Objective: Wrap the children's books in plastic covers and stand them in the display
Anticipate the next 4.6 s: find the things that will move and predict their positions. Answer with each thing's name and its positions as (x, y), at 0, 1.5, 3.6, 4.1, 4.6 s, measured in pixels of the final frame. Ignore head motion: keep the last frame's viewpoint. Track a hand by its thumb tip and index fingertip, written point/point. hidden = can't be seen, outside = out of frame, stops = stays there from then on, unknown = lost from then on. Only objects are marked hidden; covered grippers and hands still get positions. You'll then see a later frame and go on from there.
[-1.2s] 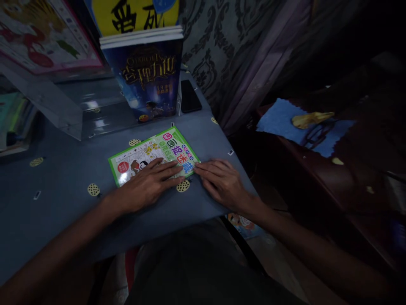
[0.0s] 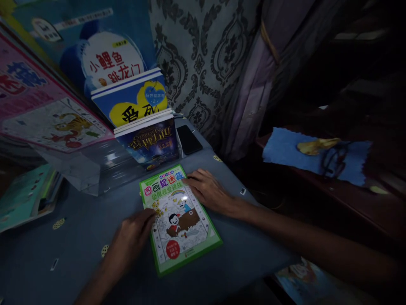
right hand: (188, 186)/(180, 183) (175, 190)/(170, 179) (175, 189)/(170, 180) (174, 190)/(169, 180) (173, 191)/(166, 182)

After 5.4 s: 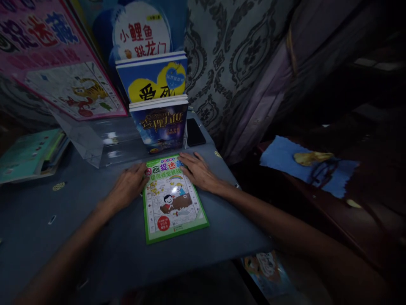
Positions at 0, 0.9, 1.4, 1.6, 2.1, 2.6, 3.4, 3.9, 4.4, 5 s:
left hand: (147, 175)/(148, 172) (186, 223)/(205, 219) (185, 227)/(206, 222) (187, 226)/(204, 222) (159, 195)/(171, 187) (145, 183)/(151, 175) (146, 184)/(151, 175) (147, 179)/(151, 171) (148, 176)/(152, 169) (161, 168)/(168, 162)
right hand: (182, 167)/(175, 158) (180, 166)/(175, 159) (181, 168)/(175, 159) (183, 173)/(177, 163) (201, 213)/(189, 198) (164, 250)/(145, 241) (200, 246)/(183, 231) (189, 208)/(179, 196) (180, 165)/(174, 158) (187, 160)/(176, 151)

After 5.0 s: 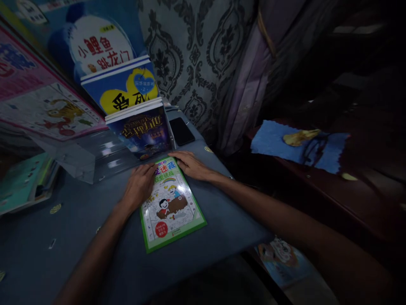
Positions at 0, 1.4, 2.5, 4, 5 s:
green children's picture book: (169, 202) (148, 213) (144, 212) (160, 202) (161, 209)
left hand: (153, 175)/(159, 167) (162, 188)/(162, 183) (176, 191)/(170, 192) (139, 186)/(141, 178) (187, 236)/(186, 223)
right hand: (177, 162)/(166, 155) (179, 166)/(171, 163) (181, 164)/(172, 161) (169, 178)/(165, 167) (199, 242)/(184, 213)

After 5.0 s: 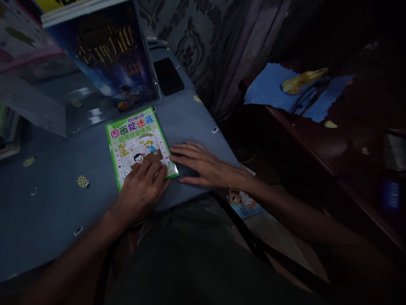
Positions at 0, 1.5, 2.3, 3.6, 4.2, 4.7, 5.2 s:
left hand: (168, 177)/(168, 168) (117, 136)/(120, 128) (130, 131)/(135, 121) (169, 175)/(180, 164) (121, 153)/(112, 137) (103, 141)/(108, 139) (108, 135)/(118, 138)
right hand: (179, 181)/(166, 159) (145, 146)/(139, 135) (143, 118)/(139, 111) (140, 129)/(138, 115) (152, 153)/(148, 135) (151, 160)/(143, 137) (152, 153)/(146, 129)

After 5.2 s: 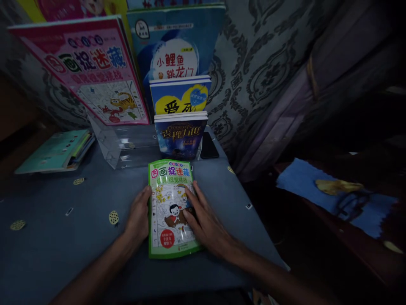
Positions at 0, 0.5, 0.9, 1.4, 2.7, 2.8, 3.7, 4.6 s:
green children's picture book: (173, 208) (182, 206) (182, 214) (179, 210) (183, 203) (183, 202) (181, 204) (163, 197)
left hand: (157, 185)/(159, 187) (156, 182)/(156, 182) (152, 155)/(152, 165) (160, 173)/(163, 174) (178, 198)/(179, 181) (184, 211)/(184, 188) (151, 232)/(148, 192) (134, 167)/(135, 178)
right hand: (185, 212)/(185, 187) (209, 155)/(201, 165) (222, 154)/(206, 170) (217, 151)/(202, 165) (196, 178)/(199, 182) (195, 178)/(199, 182) (195, 179)/(198, 182) (196, 188)/(190, 182)

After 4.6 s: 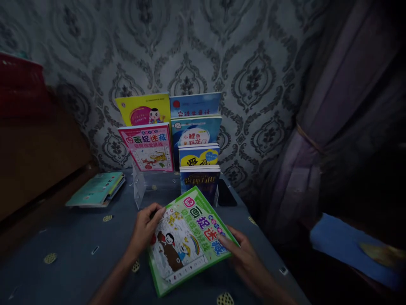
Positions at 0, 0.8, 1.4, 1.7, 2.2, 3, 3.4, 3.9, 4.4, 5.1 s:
green children's picture book: (188, 240) (152, 230) (134, 172) (135, 144) (145, 142) (152, 147) (149, 149) (150, 148) stops
left hand: (165, 207)/(162, 219) (131, 207)/(138, 210) (110, 174)/(115, 172) (113, 148)/(116, 151) (125, 147)/(128, 146) (131, 150)/(131, 148) (132, 154)/(131, 153) (134, 151)/(134, 150) stops
right hand: (218, 234)/(211, 228) (168, 229)/(154, 229) (157, 177)/(158, 185) (158, 144)/(154, 144) (163, 141)/(158, 140) (170, 136)/(166, 129) (170, 140)/(163, 120) (164, 147)/(156, 136) (164, 150)/(157, 144) (164, 150)/(159, 150)

